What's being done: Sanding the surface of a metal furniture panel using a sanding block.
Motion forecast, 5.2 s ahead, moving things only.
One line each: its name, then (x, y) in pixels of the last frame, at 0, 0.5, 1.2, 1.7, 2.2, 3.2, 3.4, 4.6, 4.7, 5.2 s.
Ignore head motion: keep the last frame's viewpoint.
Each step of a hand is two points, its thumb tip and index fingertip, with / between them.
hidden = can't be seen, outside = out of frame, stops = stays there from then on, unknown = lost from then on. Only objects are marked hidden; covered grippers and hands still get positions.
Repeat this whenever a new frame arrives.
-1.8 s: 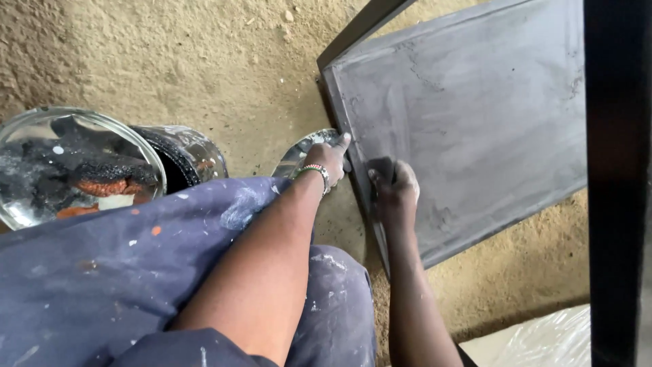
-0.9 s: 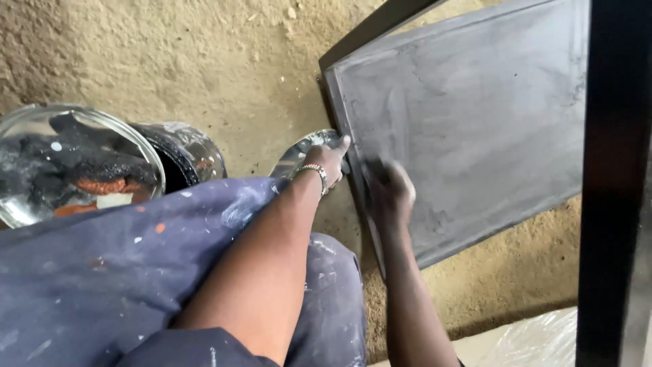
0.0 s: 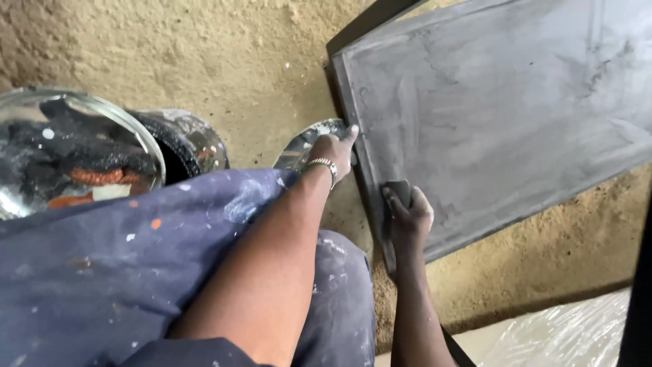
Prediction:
grey metal table panel with black legs: (509, 114) (513, 125) (497, 107) (484, 118) (487, 118) (502, 137) (503, 130) outside outside hidden
dark grey sanding block: (397, 196) (388, 176) (386, 196) (370, 213) (357, 163) (413, 242) (407, 249) outside outside outside
left hand: (358, 127)/(342, 152) (361, 132)/(344, 155) (356, 127)/(338, 152) (337, 128)/(334, 157) (348, 125)/(333, 159) (344, 128)/(343, 157) (344, 125)/(347, 158) outside outside unknown
right hand: (382, 188)/(395, 196) (373, 175)/(382, 186) (375, 187)/(390, 192) (345, 186)/(370, 168) (339, 184)/(338, 161) (390, 238)/(412, 224) (389, 247)/(398, 232) outside outside outside

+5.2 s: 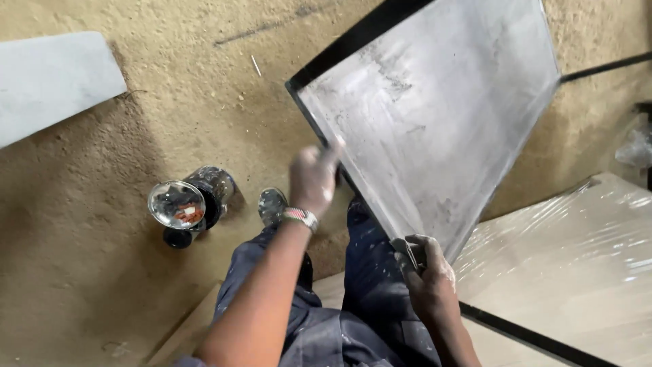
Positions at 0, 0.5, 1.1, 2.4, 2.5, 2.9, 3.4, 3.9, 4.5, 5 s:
grey metal table panel with black legs: (448, 102) (437, 121) (417, 124) (411, 102) (411, 100) (412, 91) (415, 89) (413, 91) (395, 91) (413, 95)
dark grey sanding block: (411, 257) (440, 275) (414, 279) (381, 205) (377, 199) (376, 193) (372, 182) (389, 203) (408, 222) (413, 230)
left hand: (338, 139)/(324, 174) (395, 240)/(376, 247) (391, 250)/(377, 257) (330, 163)/(340, 172) (335, 172)/(341, 178) (342, 184)/(341, 186) (341, 187)/(341, 187) (344, 186)/(331, 197) (351, 193)/(336, 191) (368, 205)/(326, 172)
right hand: (402, 257)/(408, 242) (433, 254)/(436, 248) (411, 251)/(414, 263) (368, 202)/(374, 202) (361, 201)/(368, 198) (361, 190)/(370, 196) (358, 187)/(373, 195) (369, 201)/(384, 207) (410, 205)/(408, 205) (426, 206)/(405, 198)

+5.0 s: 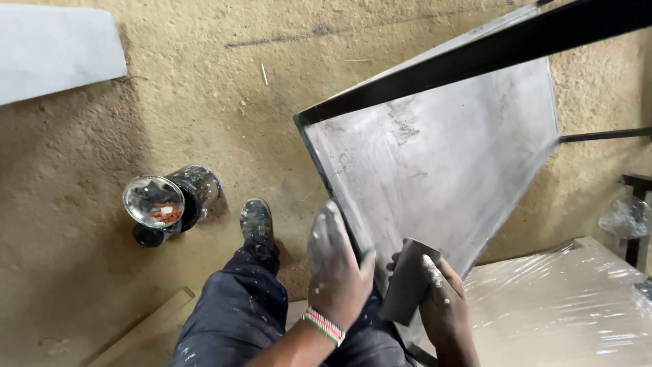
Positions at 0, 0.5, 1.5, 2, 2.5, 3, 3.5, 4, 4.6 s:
grey metal table panel with black legs: (443, 155) (445, 151) (429, 146) (433, 158) (451, 166) (432, 169) (428, 163) (428, 162) (431, 158)
dark grey sanding block: (410, 280) (432, 278) (375, 251) (375, 262) (403, 267) (359, 254) (358, 242) (361, 239) (369, 240)
left hand: (372, 247)/(340, 207) (346, 220)/(367, 188) (338, 220)/(343, 216) (339, 226)/(341, 223) (351, 243)/(344, 240) (339, 241)/(340, 226) (341, 233)/(339, 219) (341, 230)/(337, 219) (340, 223)/(336, 215)
right hand: (428, 261)/(408, 244) (432, 262)/(426, 239) (368, 247)/(369, 235) (366, 258)/(368, 244) (396, 262)/(393, 252) (357, 250)/(361, 236) (353, 232)/(356, 224) (354, 233)/(358, 222) (357, 227)/(360, 217)

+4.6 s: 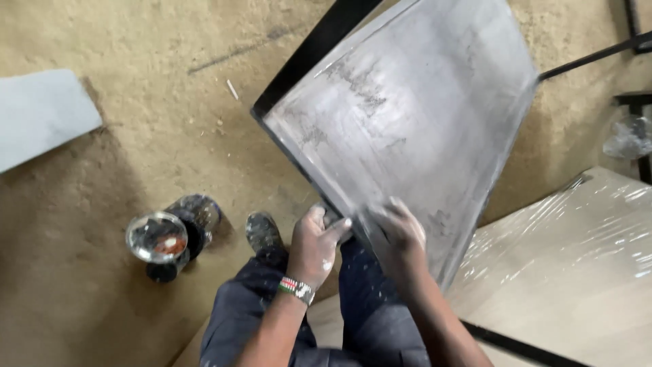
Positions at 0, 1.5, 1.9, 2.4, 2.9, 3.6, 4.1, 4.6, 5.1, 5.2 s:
grey metal table panel with black legs: (413, 131) (404, 110) (401, 106) (387, 100) (367, 94) (363, 102) (361, 107) (357, 104) (361, 99) (365, 95)
dark grey sanding block: (376, 229) (378, 211) (371, 204) (370, 203) (397, 227) (351, 201) (383, 209) (350, 200) (350, 199) (350, 190)
left hand: (344, 222)/(338, 215) (319, 189)/(334, 195) (317, 182)/(334, 201) (315, 173)/(326, 205) (339, 201)/(326, 222) (310, 183)/(319, 187) (333, 199)/(319, 215) (304, 190)/(317, 189) (309, 190)/(321, 196) (308, 186)/(318, 190)
right hand: (361, 220)/(361, 209) (360, 214)/(376, 216) (355, 199)/(375, 210) (352, 196)/(370, 197) (384, 214)/(384, 213) (342, 198)/(350, 196) (374, 209)/(371, 204) (332, 199)/(355, 199) (331, 199)/(359, 201) (336, 197)/(363, 195)

